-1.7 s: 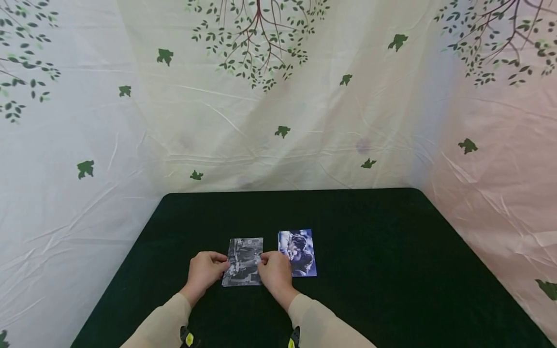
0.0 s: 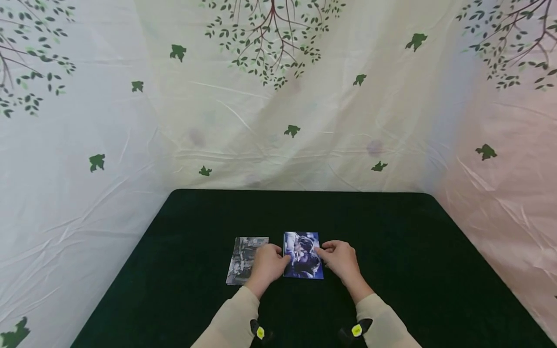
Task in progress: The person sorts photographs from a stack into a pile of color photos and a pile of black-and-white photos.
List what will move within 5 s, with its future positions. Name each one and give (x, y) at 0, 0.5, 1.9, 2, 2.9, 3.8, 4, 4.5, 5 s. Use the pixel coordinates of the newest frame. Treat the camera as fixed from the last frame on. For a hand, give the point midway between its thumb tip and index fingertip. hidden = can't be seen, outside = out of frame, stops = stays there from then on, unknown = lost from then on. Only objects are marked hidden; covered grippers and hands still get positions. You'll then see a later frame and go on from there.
blue-toned photo: (303, 255) (301, 255) (303, 256) (303, 257) (305, 255) (305, 250) (305, 250) (314, 249) (348, 251)
left hand: (287, 254) (288, 258) (290, 260) (290, 260) (286, 252) (287, 244) (287, 244) (297, 245) (329, 246)
right hand: (320, 247) (315, 253) (317, 255) (317, 254) (320, 250) (321, 244) (321, 244) (331, 245) (364, 246)

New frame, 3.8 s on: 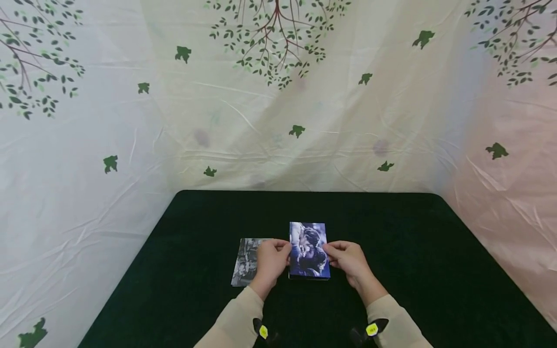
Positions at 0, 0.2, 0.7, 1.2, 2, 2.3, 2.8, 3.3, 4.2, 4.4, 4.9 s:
blue-toned photo: (309, 249) (309, 250) (319, 249) (352, 251) (359, 261) stops
left hand: (291, 244) (292, 243) (302, 245) (334, 247) (342, 262) stops
right hand: (325, 244) (326, 244) (335, 245) (369, 246) (374, 257) stops

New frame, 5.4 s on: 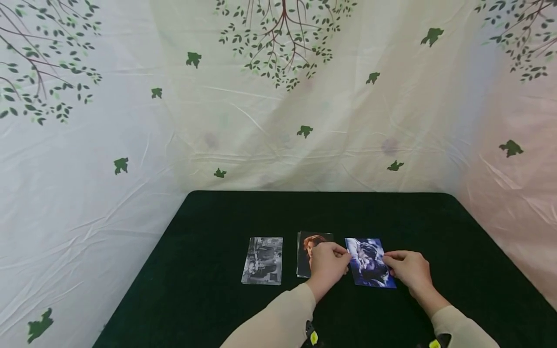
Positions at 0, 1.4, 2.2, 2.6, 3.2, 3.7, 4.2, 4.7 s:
blue-toned photo: (369, 262) (382, 258) stops
left hand: (350, 254) (302, 252) (303, 255) (302, 255) (301, 254) (299, 254) (297, 248) (300, 241)
right hand: (385, 256) (332, 254) (330, 254) (330, 254) (330, 254) (332, 256) (333, 251) (335, 240)

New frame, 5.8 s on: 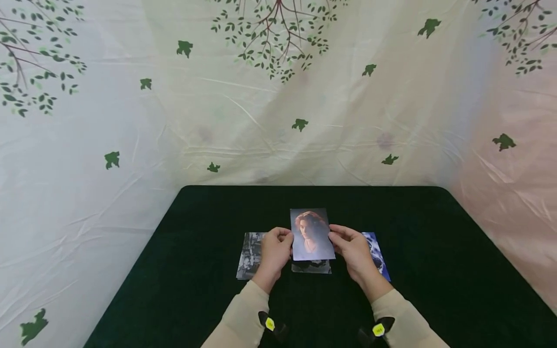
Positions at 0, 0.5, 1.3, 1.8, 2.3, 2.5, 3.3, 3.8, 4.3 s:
color portrait photo of a red-haired woman: (312, 234) (322, 235) (353, 243) (363, 248) (365, 252) (366, 253) (364, 255) stops
left hand: (293, 233) (303, 234) (332, 243) (342, 247) (347, 250) (348, 252) stops
right hand: (331, 228) (341, 230) (372, 238) (380, 241) (383, 246) (383, 247) (380, 252) stops

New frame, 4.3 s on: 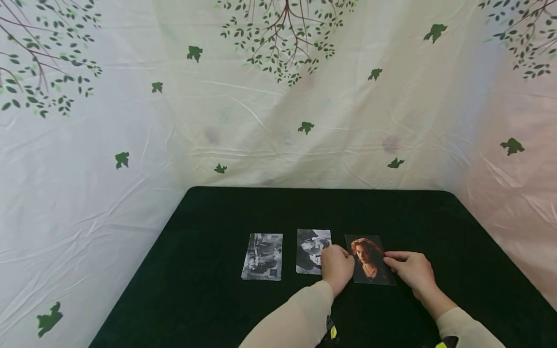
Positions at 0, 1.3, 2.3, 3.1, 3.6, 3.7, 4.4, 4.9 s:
black-and-white photo of two faces: (313, 251) (313, 251) (313, 251) (313, 251) (324, 241) (324, 241) (325, 240) (330, 240)
left hand: (353, 257) (354, 256) (353, 255) (299, 249) (305, 253) stops
right hand: (386, 257) (385, 257) (387, 256) (330, 249) stops

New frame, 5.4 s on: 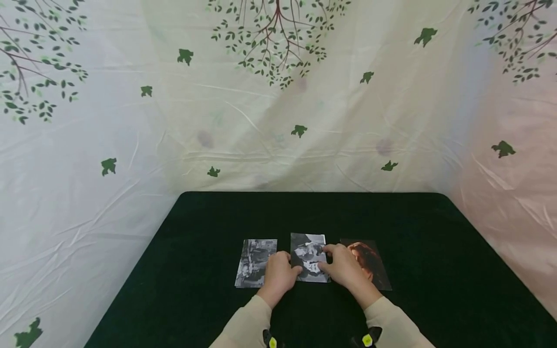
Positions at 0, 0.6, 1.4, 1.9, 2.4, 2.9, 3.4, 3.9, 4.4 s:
black-and-white photo of two faces: (309, 257) (306, 256) (305, 251) (306, 243) (307, 239) (307, 235) (292, 240) (267, 248) (256, 253)
left hand: (297, 263) (289, 257) (290, 254) (290, 241) (290, 237) (289, 234) (275, 238) (250, 247) (241, 251)
right hand: (321, 257) (321, 255) (321, 250) (323, 240) (324, 237) (325, 233) (312, 236) (287, 245) (274, 250)

